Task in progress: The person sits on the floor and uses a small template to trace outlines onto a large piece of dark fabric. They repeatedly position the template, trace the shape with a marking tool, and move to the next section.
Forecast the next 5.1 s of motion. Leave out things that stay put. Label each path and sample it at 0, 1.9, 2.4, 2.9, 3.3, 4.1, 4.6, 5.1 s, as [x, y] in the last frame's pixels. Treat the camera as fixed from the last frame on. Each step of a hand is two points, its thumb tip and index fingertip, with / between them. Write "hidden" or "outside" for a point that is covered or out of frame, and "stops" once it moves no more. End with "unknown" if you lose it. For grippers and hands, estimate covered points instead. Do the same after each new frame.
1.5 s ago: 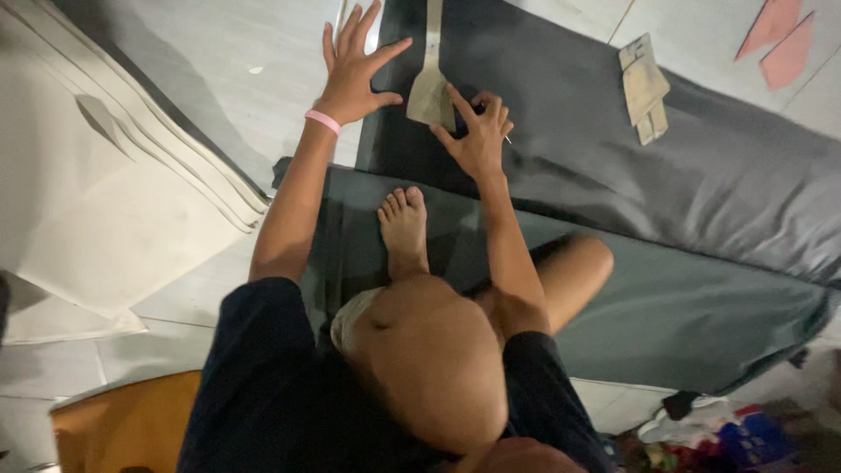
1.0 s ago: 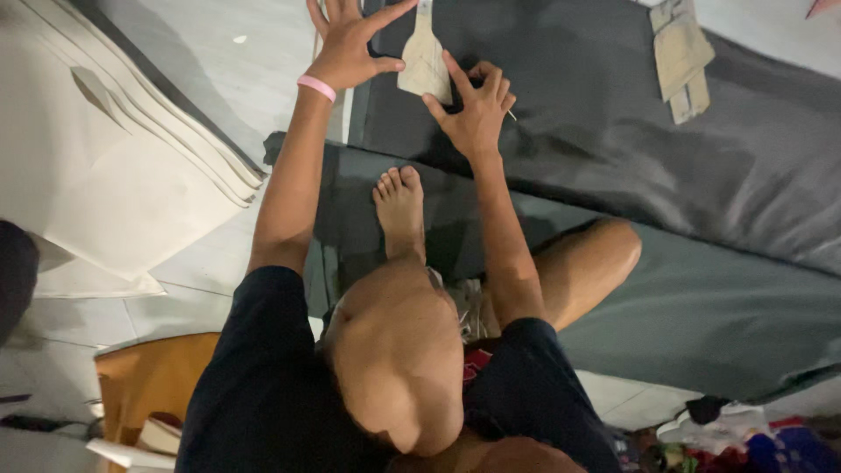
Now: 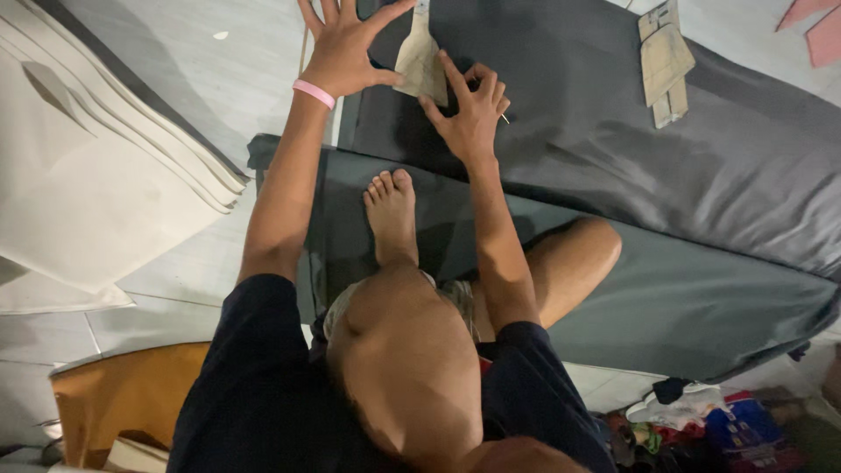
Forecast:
paddle-shaped cardboard template: [420, 35] [400, 32] [400, 32] [400, 32] [400, 32] [397, 35] [524, 39] [518, 41]
thin silver marking pen: [503, 118] hidden [456, 105] [476, 86] [511, 82] [583, 71] [595, 76] [607, 81]
left hand: [399, 81]/[408, 6] [437, 36]/[438, 18] [423, 47]/[415, 21] unknown

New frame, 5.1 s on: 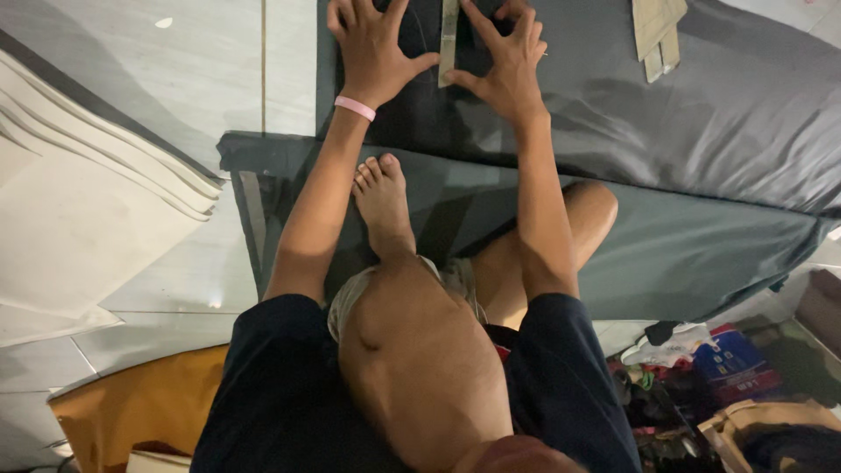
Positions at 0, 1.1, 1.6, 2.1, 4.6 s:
paddle-shaped cardboard template: [449, 18] [441, 18] [439, 21] [438, 38] [438, 38]
left hand: [432, 53]/outside [429, 52]/outside [429, 61]/outside [435, 60]/[450, 28] [440, 60]/[432, 29]
right hand: [447, 81]/[466, 7] [443, 78]/[461, 6] [443, 63]/[462, 10] [460, 39]/[460, 24] [503, 35]/[507, 43]

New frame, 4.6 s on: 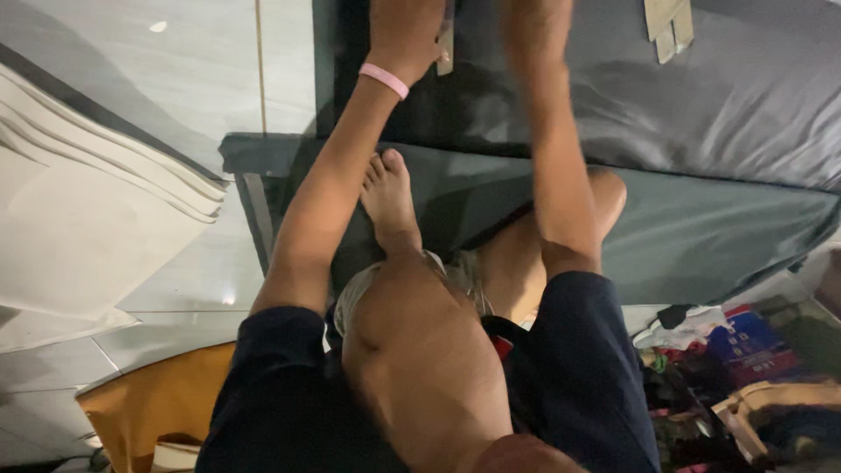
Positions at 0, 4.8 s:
left hand: [442, 45]/[433, 13] [471, 8]/outside
right hand: [507, 18]/[510, 27] [536, 32]/[530, 20]

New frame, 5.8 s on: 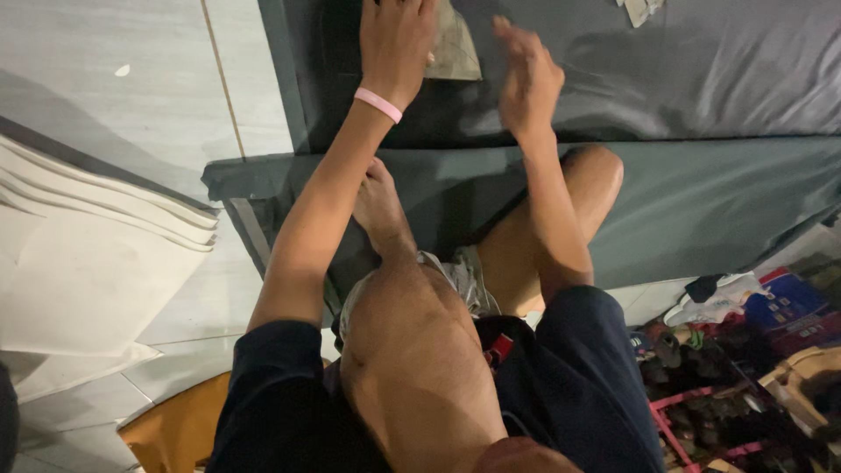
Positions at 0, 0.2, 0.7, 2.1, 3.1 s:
paddle-shaped cardboard template: [449, 29] [449, 29] [437, 27] outside outside
thin silver marking pen: [498, 20] [559, 42] [687, 89] outside outside
left hand: [423, 12]/outside [425, 33]/[428, 1] [406, 1]/outside [512, 104]/[514, 73] [572, 23]/outside
right hand: [515, 46]/[504, 32] [517, 49]/[508, 36] [721, 116]/[706, 102] [578, 61]/outside [569, 57]/outside

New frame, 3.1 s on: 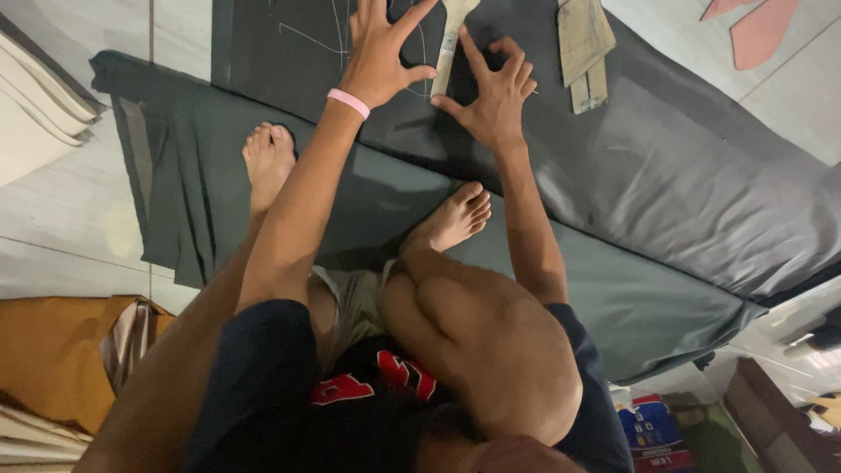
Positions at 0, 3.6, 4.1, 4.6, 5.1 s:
paddle-shaped cardboard template: [453, 24] [477, 27] [477, 27] [477, 27] [450, 19]
thin silver marking pen: [535, 92] hidden [463, 113] [491, 43] hidden
left hand: [436, 75]/outside [449, 67]/outside [459, 77]/[473, 15] [461, 74]/[482, 10] [445, 57]/[446, 40]
right hand: [429, 105]/[465, 34] [540, 15]/[539, 12] [484, 128]/[472, 112] [514, 64]/[503, 49] [639, 37]/[660, 20]

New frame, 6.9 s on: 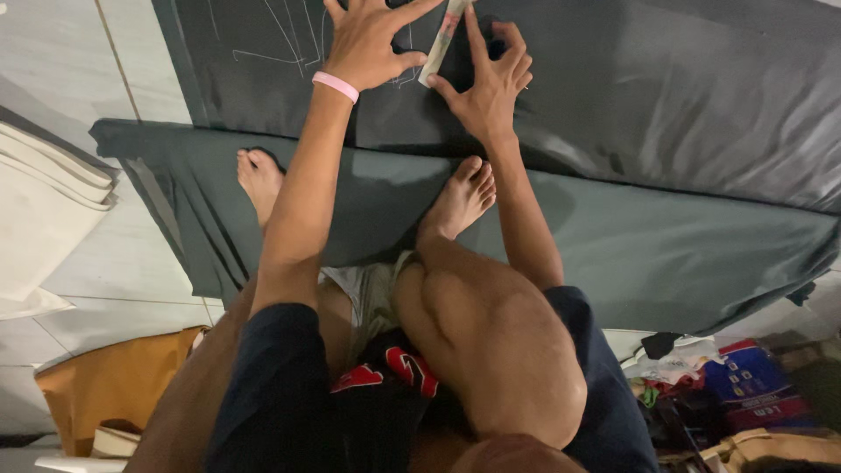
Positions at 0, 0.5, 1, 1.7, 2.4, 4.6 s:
thin silver marking pen: [526, 88] [529, 87] [528, 86] [466, 83] [402, 79] hidden
left hand: [424, 61]/outside [425, 60]/outside [425, 58]/outside [425, 60]/[440, 5] [449, 66]/[480, 36] unknown
right hand: [426, 81]/[469, 18] [427, 82]/[473, 19] [427, 80]/[473, 16] [444, 76]/[478, 24] [426, 75]/[422, 74] [541, 31]/[543, 27]

